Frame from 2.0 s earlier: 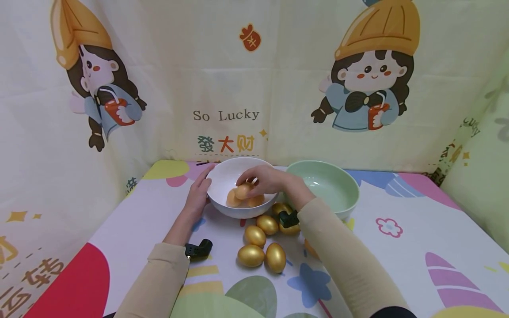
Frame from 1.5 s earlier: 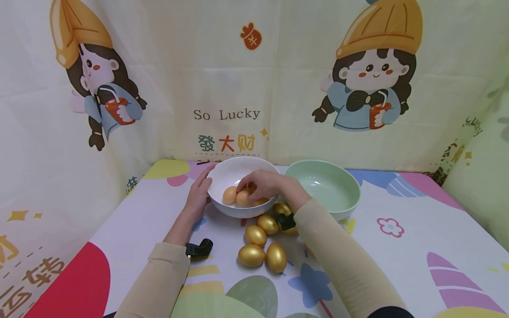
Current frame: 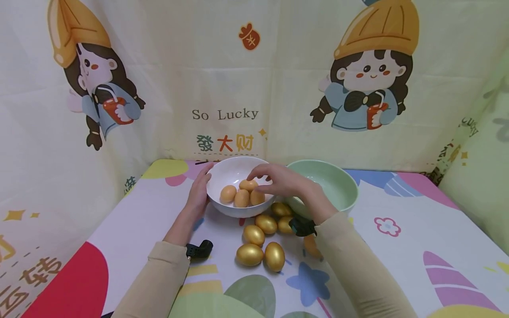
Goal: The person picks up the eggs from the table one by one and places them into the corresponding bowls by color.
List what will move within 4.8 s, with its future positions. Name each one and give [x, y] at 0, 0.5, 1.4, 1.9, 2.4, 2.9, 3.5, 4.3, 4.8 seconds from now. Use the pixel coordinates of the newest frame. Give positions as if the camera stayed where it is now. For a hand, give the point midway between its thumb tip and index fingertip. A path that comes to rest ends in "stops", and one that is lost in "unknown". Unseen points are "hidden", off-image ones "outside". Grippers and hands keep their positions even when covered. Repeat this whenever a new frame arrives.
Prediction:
right hand: [251, 188] [268, 198] [300, 233] [302, 240] [305, 243] [306, 250] [306, 251] [306, 258] [300, 245]

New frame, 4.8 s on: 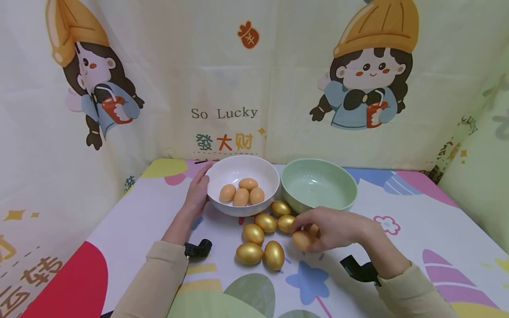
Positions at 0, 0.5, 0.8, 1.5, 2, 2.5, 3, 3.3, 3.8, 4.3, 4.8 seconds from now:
brown egg: [305, 240] [299, 229] [292, 220] [277, 195] [263, 183] [252, 181] [247, 181] [244, 183] [243, 186] stops
right hand: [300, 244] [294, 232] [289, 222] [275, 197] [259, 184] [248, 183] [243, 182] [240, 183] [240, 188] stops

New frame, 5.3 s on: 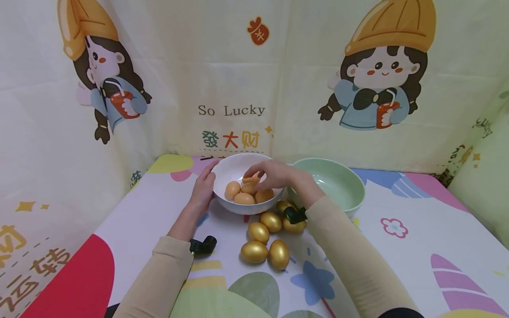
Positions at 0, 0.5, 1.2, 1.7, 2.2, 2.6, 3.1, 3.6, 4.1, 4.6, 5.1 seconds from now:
brown egg: [326, 231] [326, 231] [326, 231] [326, 231] [326, 231] [327, 230] [326, 236] [326, 245] [324, 255] [321, 246] [306, 219]
right hand: [250, 185] [258, 183] [283, 191] [299, 204] [317, 226] [322, 236] [325, 239] [326, 242] [321, 259] [318, 251] [303, 224]

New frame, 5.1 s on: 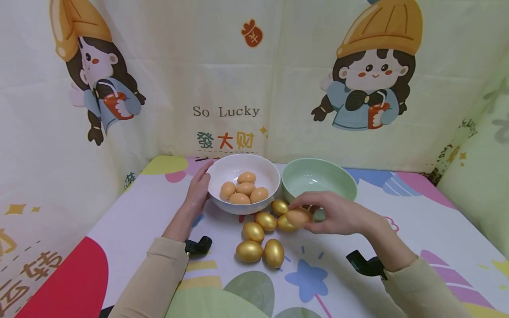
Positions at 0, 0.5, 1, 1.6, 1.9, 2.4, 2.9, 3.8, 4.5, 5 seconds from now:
brown egg: [300, 217] [278, 192] [254, 182] [244, 185] [243, 185] [241, 188] stops
right hand: [297, 222] [274, 195] [248, 185] [239, 187] [239, 187] [238, 190] [236, 193] [250, 188] [267, 190] [285, 186]

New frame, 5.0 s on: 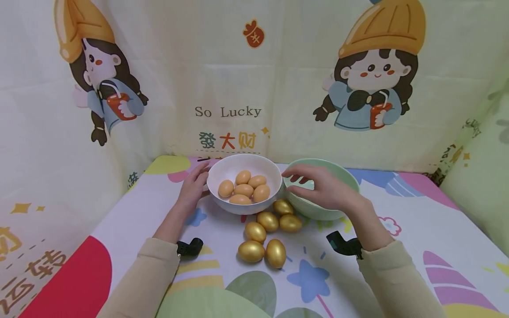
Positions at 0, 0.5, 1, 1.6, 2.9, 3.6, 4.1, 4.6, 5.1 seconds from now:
left hand: [206, 167] [204, 167] [200, 171] [205, 177] [252, 224] [256, 241] [255, 253] [255, 260] [256, 263]
right hand: [287, 186] [310, 177] [331, 171] [343, 170] [352, 174] stops

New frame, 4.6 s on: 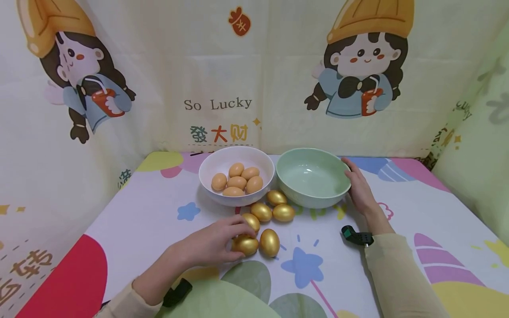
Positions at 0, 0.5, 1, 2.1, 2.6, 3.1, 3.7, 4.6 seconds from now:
golden egg: [245, 246] [245, 248] [245, 251] [254, 215] [280, 182] [293, 170] [302, 177] [299, 184]
left hand: [248, 252] [249, 255] [249, 257] [255, 220] [284, 185] [297, 172] [305, 178] [302, 184]

